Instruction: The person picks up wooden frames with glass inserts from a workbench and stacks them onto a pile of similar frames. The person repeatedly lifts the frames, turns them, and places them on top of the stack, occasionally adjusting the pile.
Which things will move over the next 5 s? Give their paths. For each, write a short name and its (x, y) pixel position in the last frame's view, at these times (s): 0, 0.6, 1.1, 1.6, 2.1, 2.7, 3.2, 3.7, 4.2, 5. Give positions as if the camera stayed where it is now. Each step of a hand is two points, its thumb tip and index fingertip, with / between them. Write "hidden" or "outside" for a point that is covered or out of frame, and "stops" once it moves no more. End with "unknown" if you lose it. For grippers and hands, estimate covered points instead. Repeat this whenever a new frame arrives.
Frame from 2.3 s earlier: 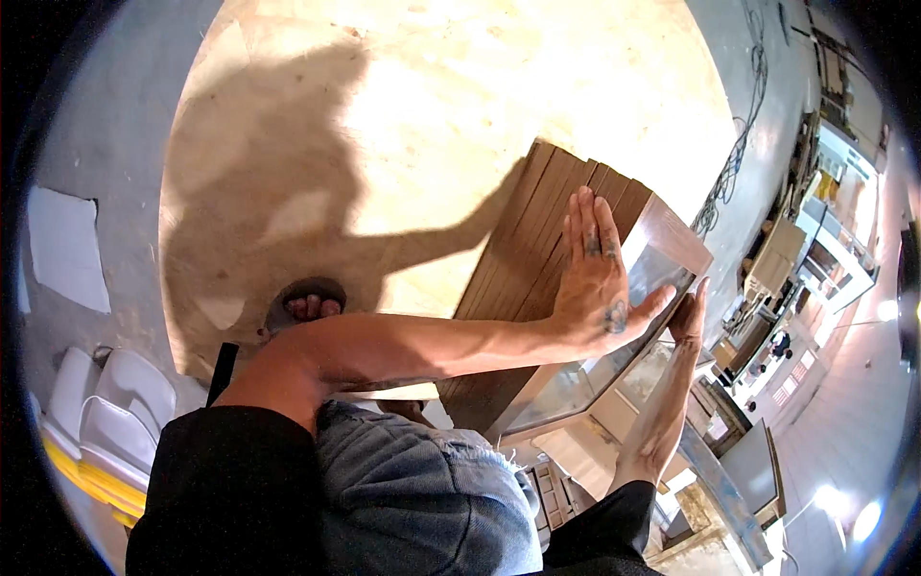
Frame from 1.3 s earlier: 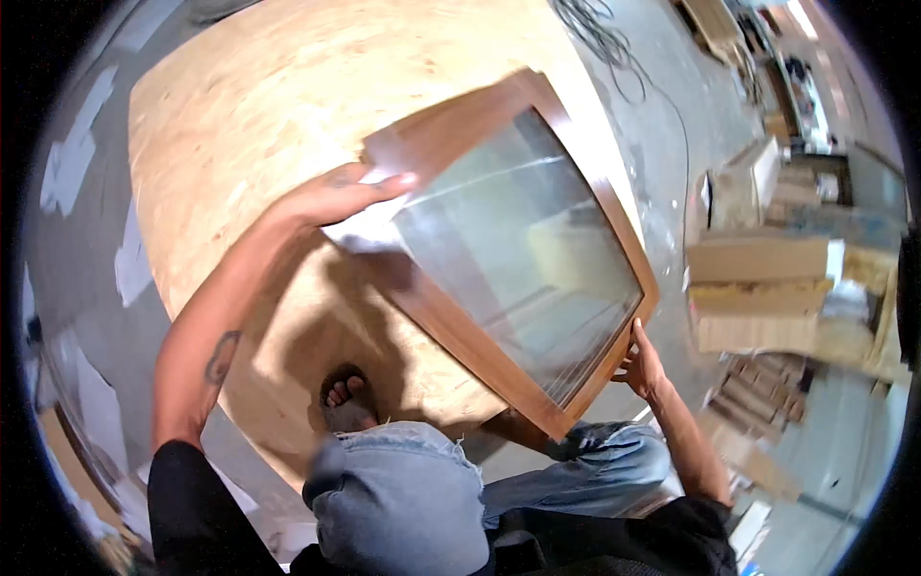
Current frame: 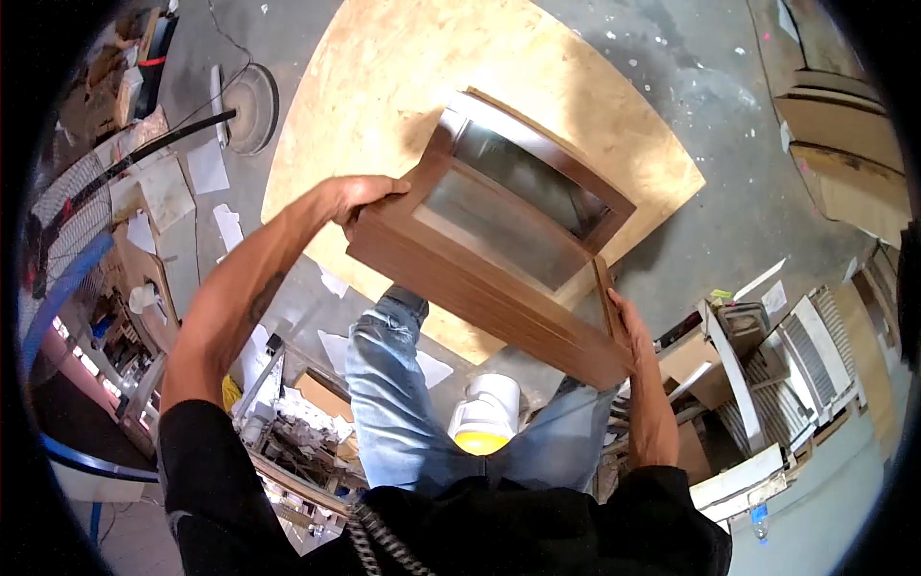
stack of wooden frames with glass inserts: (494, 262) (493, 266) (485, 272) (481, 273) (503, 270) (820, 469) hidden hidden hidden hidden
left hand: (412, 185)/(406, 214) (394, 169)/(402, 197) (417, 166)/(402, 193) (414, 158)/(409, 188) (412, 169)/(403, 183) unknown
right hand: (612, 289)/(596, 304) (610, 290)/(588, 293) (602, 286)/(583, 289) (594, 291)/(599, 276) (609, 282)/(613, 276) (849, 452)/(826, 432) unknown

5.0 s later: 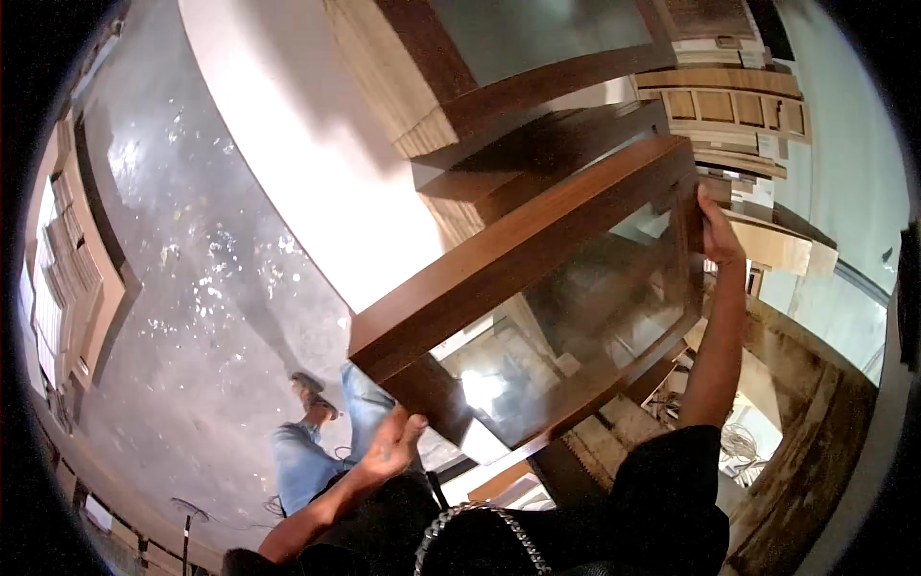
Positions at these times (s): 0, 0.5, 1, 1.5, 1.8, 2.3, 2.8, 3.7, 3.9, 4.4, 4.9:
stack of wooden frames with glass inserts: (554, 302) (603, 247) (593, 230) (607, 215) (597, 234) (602, 241) (598, 239) (598, 225) (597, 230) stops
left hand: (417, 419)/(421, 400) (538, 343)/(517, 315) (532, 280)/(515, 283) (538, 260)/(469, 193) (533, 253)/(475, 198) (605, 201)/(560, 193) (672, 152)/(649, 132) (588, 147)/(558, 152) (536, 153)/(516, 159) (557, 158)/(534, 149) (512, 144)/(526, 138)
right hand: (707, 194)/(683, 191) (723, 152)/(704, 150) (697, 160)/(690, 162) (701, 267)/(707, 272) (609, 367)/(587, 350) (623, 340)/(604, 335) (687, 283)/(669, 276) (633, 342)/(616, 331) (599, 373)/(589, 354) (603, 372)/(592, 353) (594, 344)/(588, 330)

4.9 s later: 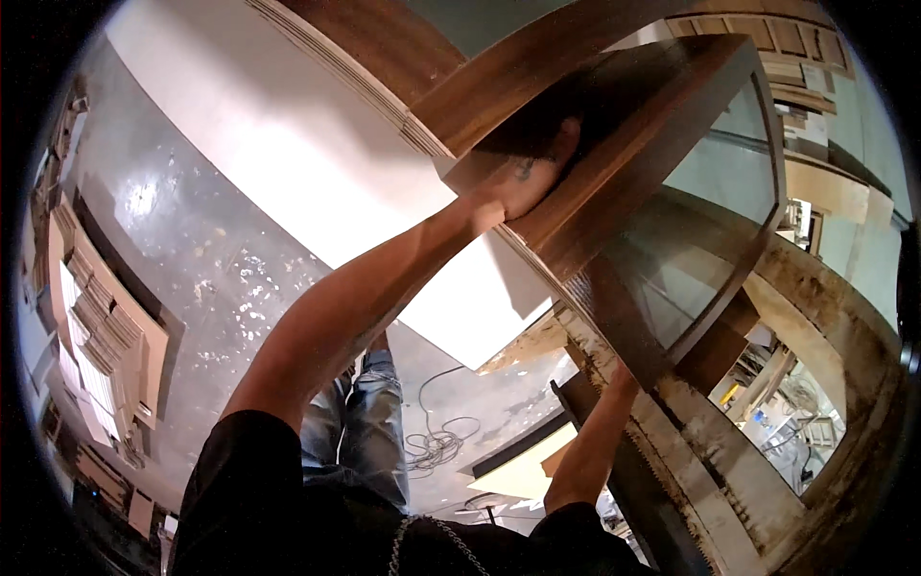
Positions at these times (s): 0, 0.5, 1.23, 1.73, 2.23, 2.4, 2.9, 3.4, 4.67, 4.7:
stack of wooden frames with glass inserts: (662, 209) (647, 247) (628, 305) (644, 251) (619, 238) stops
left hand: (540, 122)/(557, 107) (508, 258)/(515, 216) (486, 170)/(494, 166) (463, 123)/(457, 114) (331, 324)/(324, 310) (378, 372)/(366, 357) (471, 422)/(458, 414) (619, 449)/(608, 438) (641, 471)/(641, 463) (640, 474)/(639, 467)
right hand: (664, 332)/(656, 314) (634, 390)/(640, 366) (623, 347)/(632, 337) (610, 322)/(615, 315) (327, 468)/(330, 464) (288, 476)/(287, 472) (385, 474)/(381, 467) (474, 492)/(469, 486) (644, 415)/(646, 407) (651, 413)/(653, 405)

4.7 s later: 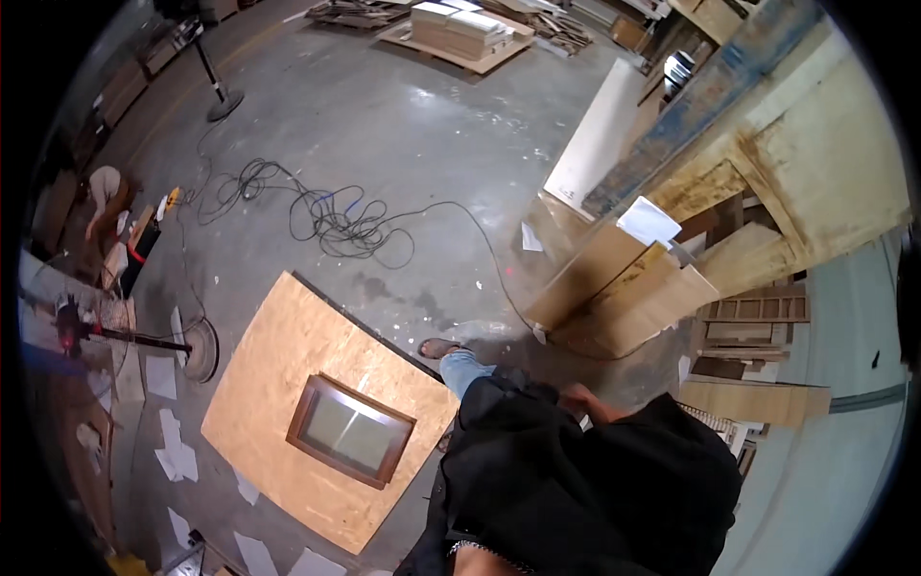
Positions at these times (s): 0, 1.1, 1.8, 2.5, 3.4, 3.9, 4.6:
left hand: (379, 533)/(386, 529) (323, 341)/(328, 351) (463, 455)/(438, 469) (465, 431)/(459, 453) (448, 412)/(431, 427) (325, 388)/(308, 391) (321, 385)/(305, 387)
right hand: (551, 389)/(554, 394) (485, 322)/(486, 332) (437, 342)/(441, 330) (457, 347)/(460, 338) (446, 342)/(441, 331) (365, 356)/(355, 351) (348, 333)/(338, 326)

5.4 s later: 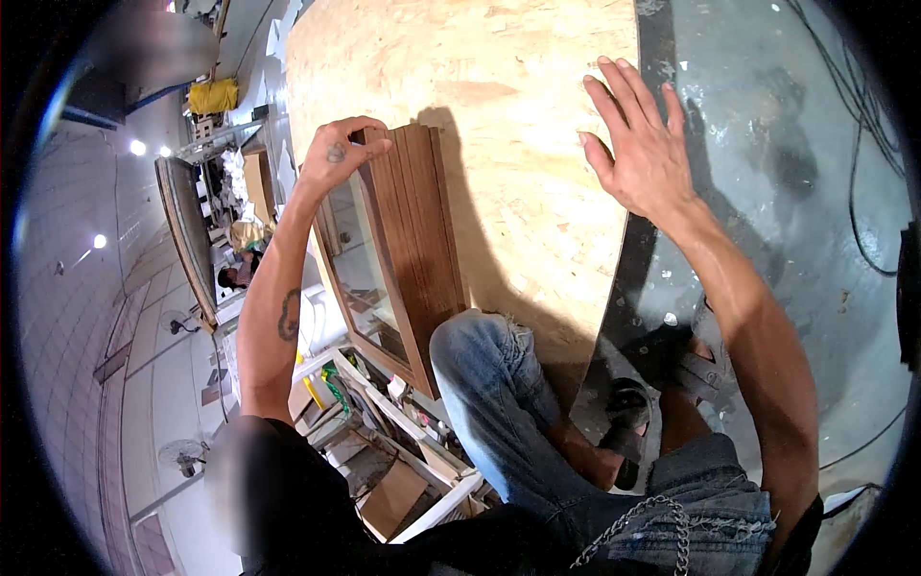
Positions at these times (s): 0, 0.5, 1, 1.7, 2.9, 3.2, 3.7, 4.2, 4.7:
left hand: (387, 144)/(381, 134) (365, 127)/(362, 127) (374, 124)/(376, 128) (379, 125)/(384, 131) (399, 136)/(392, 114) (402, 137)/(400, 114) (400, 139)/(405, 117) (399, 140)/(400, 124) (400, 210)/(337, 188)

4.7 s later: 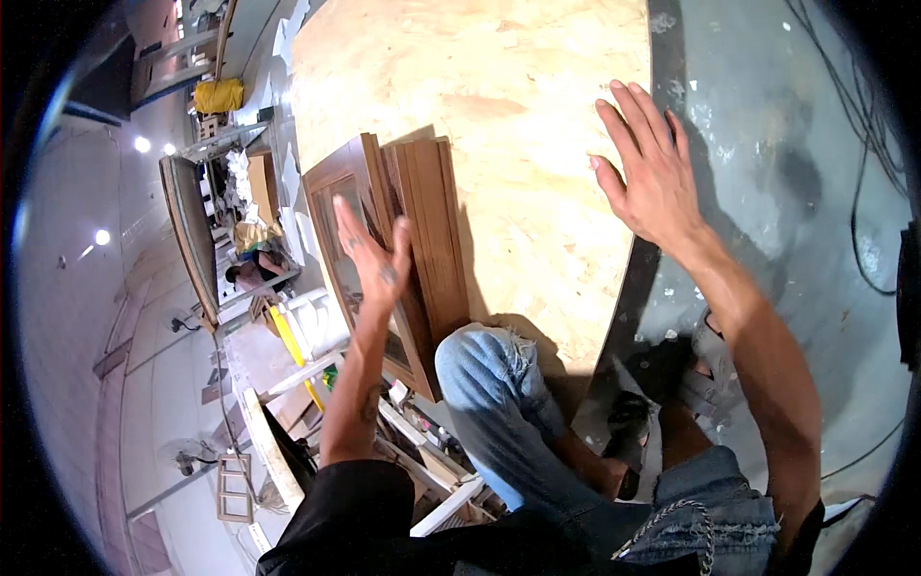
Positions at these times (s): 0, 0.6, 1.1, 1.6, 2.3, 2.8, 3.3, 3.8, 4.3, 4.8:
stack of wooden frames with glass inserts: (391, 259) (391, 259) (401, 250) (402, 260) (410, 258) (464, 290) (592, 374) (563, 391) (480, 433) (474, 414)
left hand: (406, 222)/(343, 199) (442, 310)/(404, 303) (443, 381)/(410, 379) (422, 404)/(428, 391) (413, 402)/(437, 372) (453, 432)/(470, 413) (507, 477)/(533, 465) (474, 468)/(509, 456) (406, 460)/(456, 475) (393, 452)/(440, 451)
right hand: (600, 155)/(600, 103) (495, 155)/(507, 132) (348, 124)/(365, 132) (355, 153)/(390, 137) (346, 136)/(401, 138) (508, 144)/(520, 153) (812, 306)/(805, 278) (644, 388)/(664, 339) (407, 367)/(490, 369) (472, 227)/(539, 250)

